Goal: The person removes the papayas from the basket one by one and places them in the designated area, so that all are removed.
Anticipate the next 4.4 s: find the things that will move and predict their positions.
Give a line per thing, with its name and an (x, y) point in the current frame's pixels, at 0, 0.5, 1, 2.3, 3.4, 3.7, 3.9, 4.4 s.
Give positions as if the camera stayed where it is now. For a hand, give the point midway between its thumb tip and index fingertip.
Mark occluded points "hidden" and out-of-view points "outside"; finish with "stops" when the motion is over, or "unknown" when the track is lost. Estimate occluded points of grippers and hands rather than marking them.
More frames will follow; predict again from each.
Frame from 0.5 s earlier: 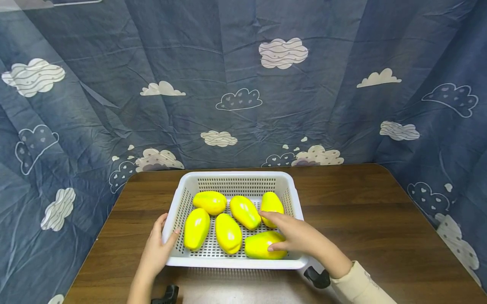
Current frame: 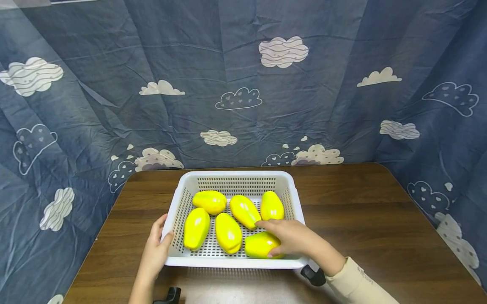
yellow papaya: (265, 246) (262, 244) (260, 239) (284, 207) (315, 196) (316, 200) stops
right hand: (268, 239) (269, 242) (267, 238) (298, 209) (326, 195) stops

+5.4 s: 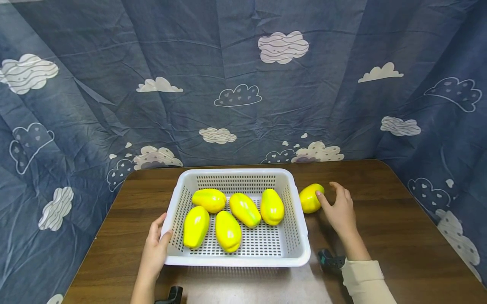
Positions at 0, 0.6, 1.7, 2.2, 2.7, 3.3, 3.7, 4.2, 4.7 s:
yellow papaya: (272, 207) (272, 207) (272, 207) (272, 207) (269, 207) (264, 209) (262, 205) (258, 196) (259, 187)
right hand: (331, 187) (330, 174) (273, 176) (267, 185) (265, 194) (265, 205) (263, 201) (262, 193) (264, 185)

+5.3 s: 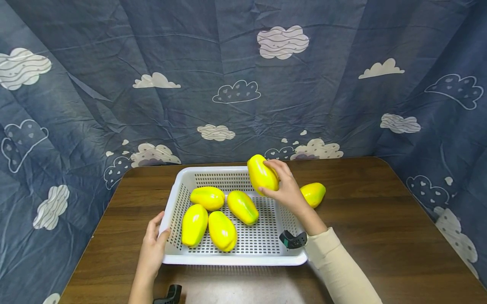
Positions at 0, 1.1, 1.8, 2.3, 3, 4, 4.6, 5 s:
yellow papaya: (263, 176) (293, 163) (323, 169) (333, 184) (334, 195) (331, 199) stops
right hand: (268, 175) (299, 164) (330, 168) (340, 180) (341, 190) (338, 191) (339, 187) (339, 181)

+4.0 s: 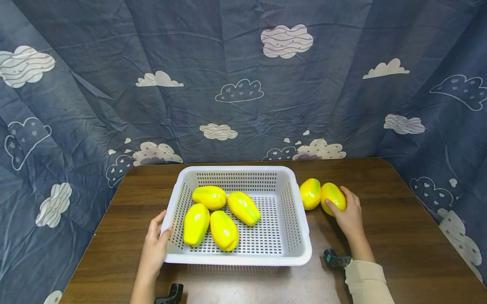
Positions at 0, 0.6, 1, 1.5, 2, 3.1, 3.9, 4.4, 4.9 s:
right hand: (341, 192) (341, 188) (342, 182) (340, 172) (330, 161) (265, 174) (249, 190) (247, 201) (247, 207)

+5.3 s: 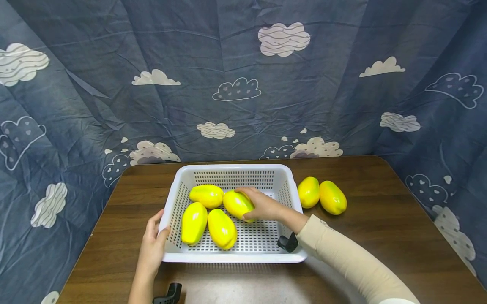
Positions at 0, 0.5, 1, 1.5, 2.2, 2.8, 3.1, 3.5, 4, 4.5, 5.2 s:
yellow papaya: (239, 206) (237, 199) (237, 191) (239, 185) (247, 172) (268, 162) (279, 158) (295, 158) (319, 166) (345, 175) (355, 188)
right hand: (245, 202) (244, 196) (244, 189) (248, 183) (257, 173) (280, 162) (291, 159) (307, 159) (331, 166) (356, 173) (366, 183)

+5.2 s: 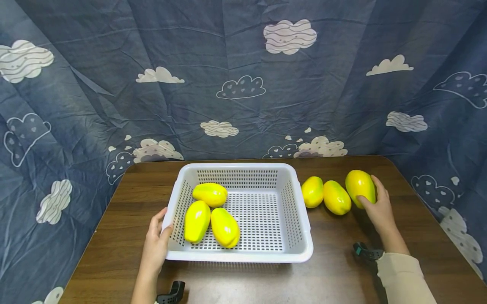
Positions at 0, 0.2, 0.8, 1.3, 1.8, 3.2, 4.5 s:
right hand: (371, 184) (370, 186) (368, 191) (372, 189) (371, 181) (316, 162) (239, 195)

